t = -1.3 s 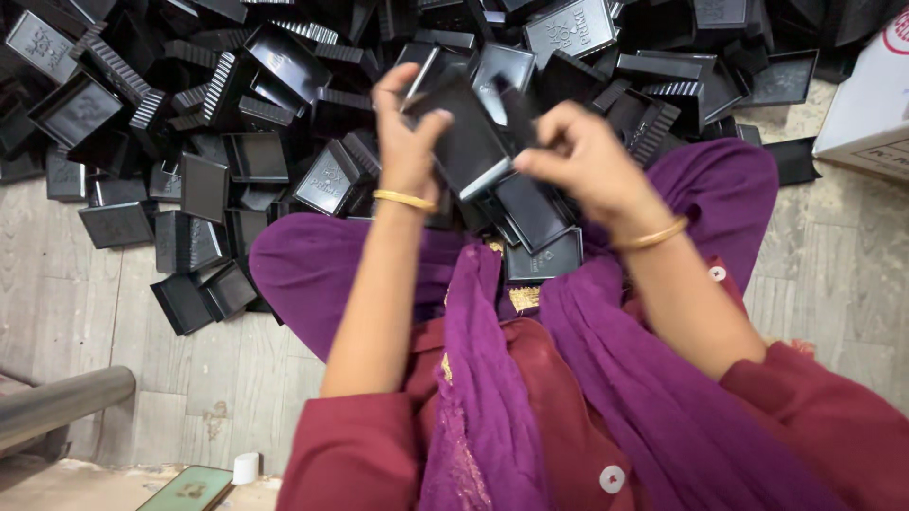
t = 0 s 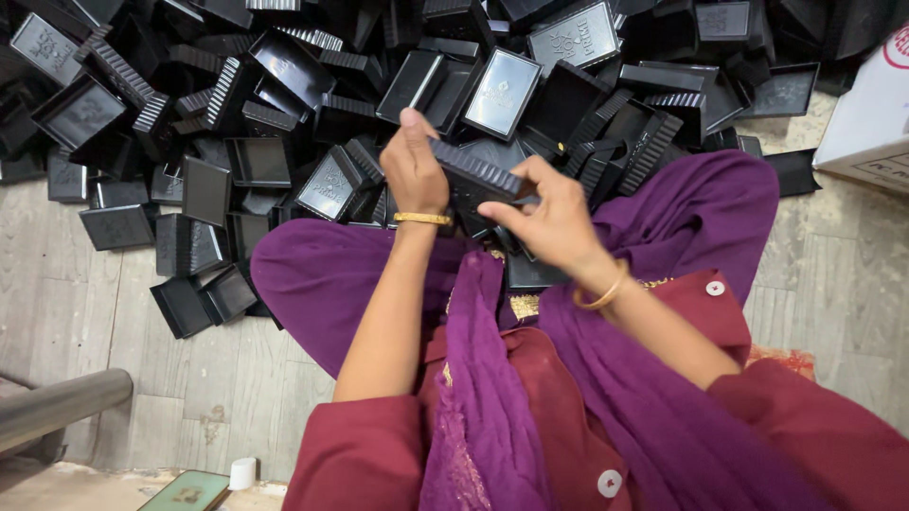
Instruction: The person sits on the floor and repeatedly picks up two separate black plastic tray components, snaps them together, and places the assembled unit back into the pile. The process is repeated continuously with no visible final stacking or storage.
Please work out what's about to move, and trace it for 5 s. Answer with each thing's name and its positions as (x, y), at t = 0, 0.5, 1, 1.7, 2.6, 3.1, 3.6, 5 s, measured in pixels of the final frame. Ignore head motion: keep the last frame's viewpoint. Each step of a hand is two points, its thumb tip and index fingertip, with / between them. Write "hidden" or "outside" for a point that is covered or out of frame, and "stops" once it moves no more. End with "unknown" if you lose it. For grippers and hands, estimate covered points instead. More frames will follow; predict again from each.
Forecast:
black plastic tray: (348, 114) (371, 97) (432, 139) (468, 156) hidden hidden hidden hidden
black plastic tray: (501, 94) (500, 95) (510, 77) (479, 150) hidden hidden hidden hidden
black plastic tray: hidden hidden hidden hidden (450, 135) (414, 141) (441, 141) hidden
black plastic tray: (493, 153) (493, 153) (493, 153) (493, 153) (493, 153) (494, 101) (457, 138) hidden
left hand: (410, 112)/(434, 134) (354, 97)/(348, 79) (373, 100)/(400, 91) (427, 98)/(466, 89) (438, 145)/(433, 130) (356, 116)/(395, 94) (406, 109)/(438, 86) (467, 108)/(443, 64)
right hand: (492, 209)/(514, 190) (556, 115)/(530, 101) (500, 132)/(517, 66) (470, 183)/(489, 148) (584, 114)/(584, 90) (494, 150)/(511, 94) (447, 181)/(470, 121) (599, 58)/(637, 50)

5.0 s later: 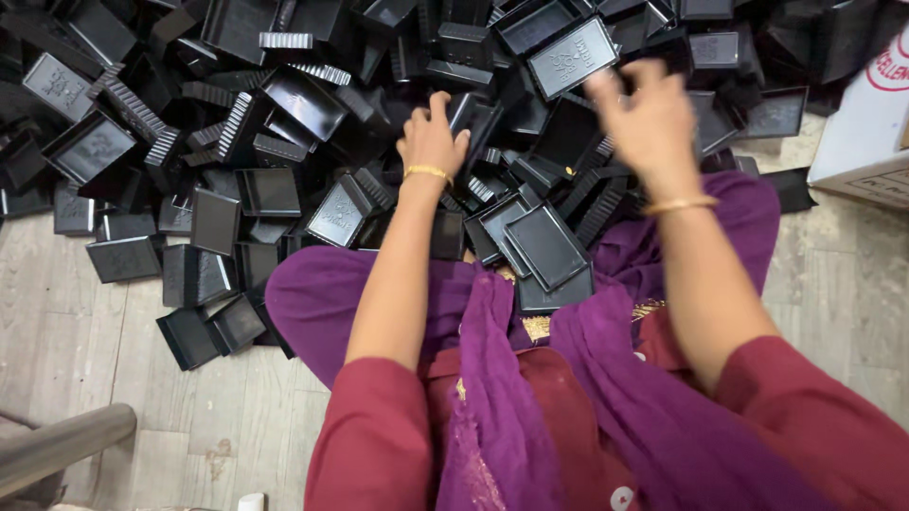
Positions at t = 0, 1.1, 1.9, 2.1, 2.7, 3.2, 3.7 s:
black plastic tray: (470, 125) (452, 171) (474, 186) hidden hidden hidden hidden
black plastic tray: (545, 247) (476, 163) (484, 175) hidden hidden hidden hidden
black plastic tray: hidden hidden (447, 122) (448, 125) (399, 168) (424, 170) (445, 189)
black plastic tray: hidden hidden hidden hidden hidden (443, 136) (450, 174)
left hand: (467, 133)/(443, 92) (410, 121)/(448, 105) (447, 120)/(434, 147) (465, 109)/(439, 99) (352, 133)/(380, 121) (389, 140)/(425, 123) (398, 131)/(409, 146)
right hand: (596, 84)/(631, 76) (487, 194)/(507, 132) (498, 198)/(511, 189) (749, 82)/(723, 68) (527, 125)/(513, 103) (450, 172)/(466, 122) (466, 188)/(459, 189)

